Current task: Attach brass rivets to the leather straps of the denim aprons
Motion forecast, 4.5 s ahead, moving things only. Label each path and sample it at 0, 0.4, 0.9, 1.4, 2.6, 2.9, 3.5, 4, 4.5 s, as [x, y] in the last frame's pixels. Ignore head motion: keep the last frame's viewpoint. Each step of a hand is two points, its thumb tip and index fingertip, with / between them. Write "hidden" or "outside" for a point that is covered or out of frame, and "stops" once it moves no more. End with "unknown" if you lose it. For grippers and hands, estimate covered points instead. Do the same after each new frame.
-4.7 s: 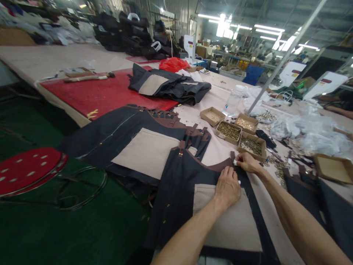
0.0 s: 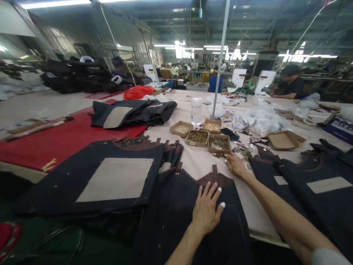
dark denim apron with beige pocket: [196, 219] [195, 208] [194, 212] [193, 225] [192, 214] [188, 219] [182, 228] stops
right hand: [229, 161]/[227, 160] [229, 158]/[228, 159] [228, 159]/[229, 160] [224, 179]/[224, 180] [220, 176]/[219, 175] [219, 177]/[219, 175] [217, 181]/[219, 177] [228, 160]/[227, 159] [224, 168]/[224, 169]

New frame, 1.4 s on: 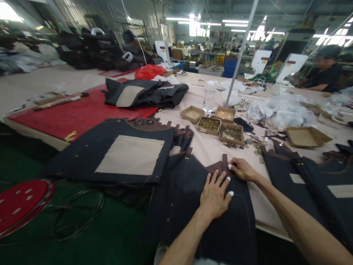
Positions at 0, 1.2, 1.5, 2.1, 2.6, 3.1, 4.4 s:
dark denim apron with beige pocket: [201, 206] [199, 196] [196, 200] [190, 207] [192, 207] [194, 208] [198, 214]
right hand: [232, 167]/[232, 168] [229, 164]/[228, 163] [227, 165]/[228, 163] [224, 168]/[227, 165] [238, 149]/[236, 149] [233, 157]/[233, 158] [223, 168]/[227, 166]

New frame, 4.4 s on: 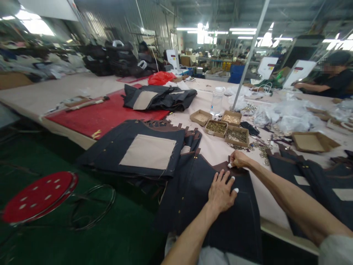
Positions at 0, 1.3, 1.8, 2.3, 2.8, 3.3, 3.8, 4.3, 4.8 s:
dark denim apron with beige pocket: [208, 202] [205, 199] [202, 191] [202, 187] [199, 192] [199, 192] [199, 192] [198, 193] [195, 192]
left hand: [237, 192]/[236, 179] [178, 173]/[179, 162] [220, 176]/[223, 169] [219, 175]/[221, 167] stops
right hand: [230, 167]/[233, 165] [253, 180]/[249, 172] [241, 152]/[239, 151] [240, 149]/[238, 148] [245, 152]/[245, 153] [229, 161]/[230, 163] [228, 162]/[229, 163] [226, 164]/[229, 160] [247, 153]/[246, 153]

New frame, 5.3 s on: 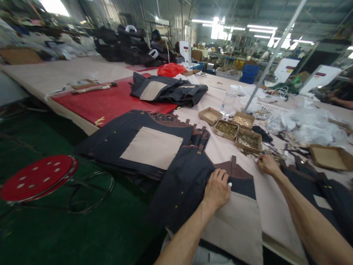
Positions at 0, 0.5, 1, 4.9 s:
dark denim apron with beige pocket: [205, 200] [205, 199] [205, 200] [344, 224]
dark denim apron with beige pocket: [137, 144] [137, 144] [137, 144] [222, 210]
left hand: [229, 186]/[232, 178] [230, 185]/[232, 177] [229, 184]/[232, 176] [199, 196]/[202, 187]
right hand: [259, 162]/[259, 164] [236, 167]/[234, 168] [237, 168]/[236, 169] [270, 212]/[268, 196]

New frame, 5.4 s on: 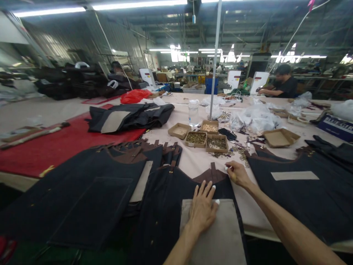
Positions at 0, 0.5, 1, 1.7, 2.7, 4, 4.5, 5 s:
dark denim apron with beige pocket: [193, 217] [191, 218] [190, 219] [190, 221] [187, 221] stops
left hand: [215, 203]/[217, 188] [218, 197]/[217, 186] stops
right hand: [228, 170]/[224, 167] [229, 160]/[230, 162] [220, 174]/[220, 175] [217, 176]/[220, 175] [218, 177]/[217, 177] [216, 178]/[215, 177] [215, 176]/[216, 177] [214, 176]/[217, 174]

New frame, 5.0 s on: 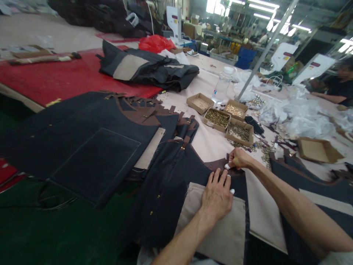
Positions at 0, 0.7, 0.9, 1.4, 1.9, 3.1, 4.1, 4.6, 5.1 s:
dark denim apron with beige pocket: [186, 202] [186, 204] [186, 205] [190, 205] [188, 205] [190, 215] [188, 257] [181, 215] [179, 208]
left hand: [233, 193]/[231, 177] [232, 193]/[231, 178] [232, 194]/[231, 178] [233, 196]/[231, 180] [233, 195]/[231, 179] [237, 208]/[233, 197] [138, 241]/[156, 200] [210, 194]/[215, 181] [217, 191]/[219, 176]
right hand: [228, 167]/[232, 165] [243, 150]/[242, 151] [243, 152]/[243, 154] [239, 163]/[239, 165] [234, 169]/[234, 170] [239, 171]/[244, 170] [257, 203]/[245, 187] [234, 177]/[231, 175] [237, 150]/[235, 150]

